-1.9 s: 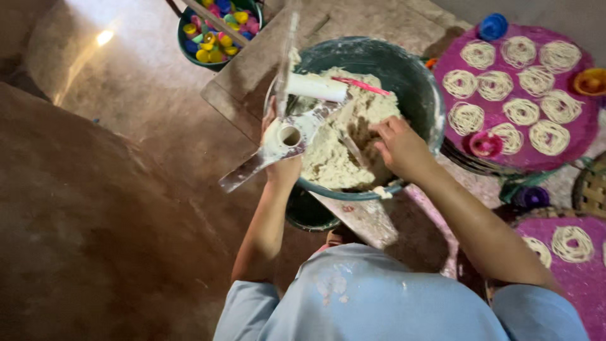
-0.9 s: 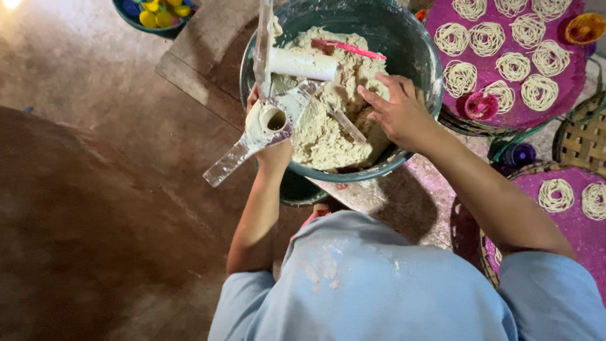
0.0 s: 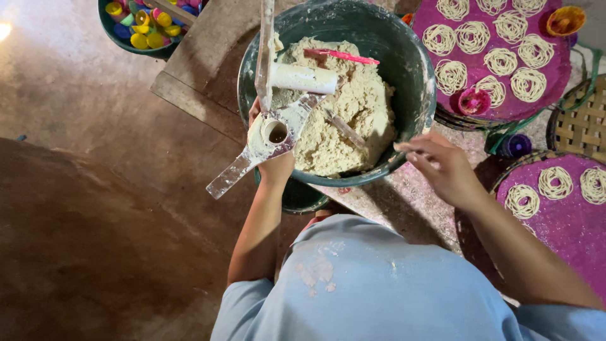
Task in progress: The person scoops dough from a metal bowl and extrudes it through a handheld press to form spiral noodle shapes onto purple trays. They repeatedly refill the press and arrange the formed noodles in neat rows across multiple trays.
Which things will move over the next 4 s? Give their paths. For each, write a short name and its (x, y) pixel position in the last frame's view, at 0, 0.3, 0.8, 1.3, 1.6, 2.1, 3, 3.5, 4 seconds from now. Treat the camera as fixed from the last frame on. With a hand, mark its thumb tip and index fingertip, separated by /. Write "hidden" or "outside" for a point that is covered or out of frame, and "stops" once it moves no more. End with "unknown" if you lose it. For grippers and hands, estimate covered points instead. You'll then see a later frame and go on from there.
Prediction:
handheld noodle press: (276, 125) (276, 124) (272, 121) (248, 104) (244, 104) (243, 101) (316, 103) (270, 60) (282, 60)
wooden spatula: (346, 131) (346, 131) (346, 131) (328, 103) (306, 83) (300, 116) (342, 125) (342, 81) (336, 100)
left hand: (291, 119)/(279, 99) (290, 118)/(282, 103) (285, 115)/(277, 101) (269, 103)/(257, 93) (267, 102)/(253, 90) (264, 98)/(255, 87) (323, 116)/(323, 91) (299, 80)/(296, 75) (307, 72)/(276, 31)
right hand: (412, 161)/(402, 154) (428, 147)/(432, 134) (379, 127)/(386, 118) (345, 117)/(351, 107) (341, 95)/(340, 88) (327, 124)/(324, 121) (377, 124)/(357, 107) (387, 121)/(374, 91) (381, 113)/(367, 111)

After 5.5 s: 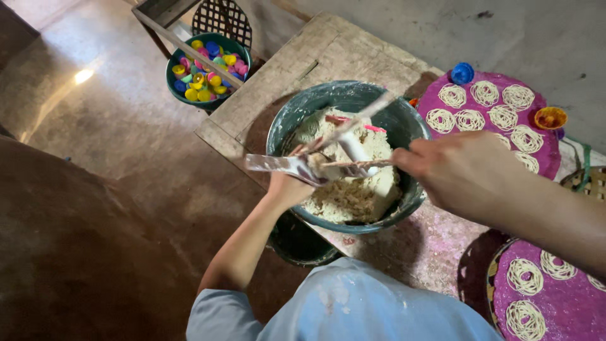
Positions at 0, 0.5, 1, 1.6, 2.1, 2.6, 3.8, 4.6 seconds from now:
handheld noodle press: (317, 163) (308, 145) (314, 134) (295, 149) (322, 146) (533, 316) outside outside
wooden spatula: (360, 165) (372, 146) (359, 158) (387, 99) (348, 193) stops
left hand: (329, 178)/(326, 148) (327, 152)/(320, 128) (326, 141)/(317, 116) (285, 179)/(298, 154) (323, 179)/(332, 157) (496, 332)/(501, 299) outside (570, 217)/(587, 225)
right hand: (410, 173)/(396, 165) (404, 170)/(393, 153) (374, 179)/(366, 159) (437, 114)/(425, 98) (381, 175)/(377, 135) outside outside outside

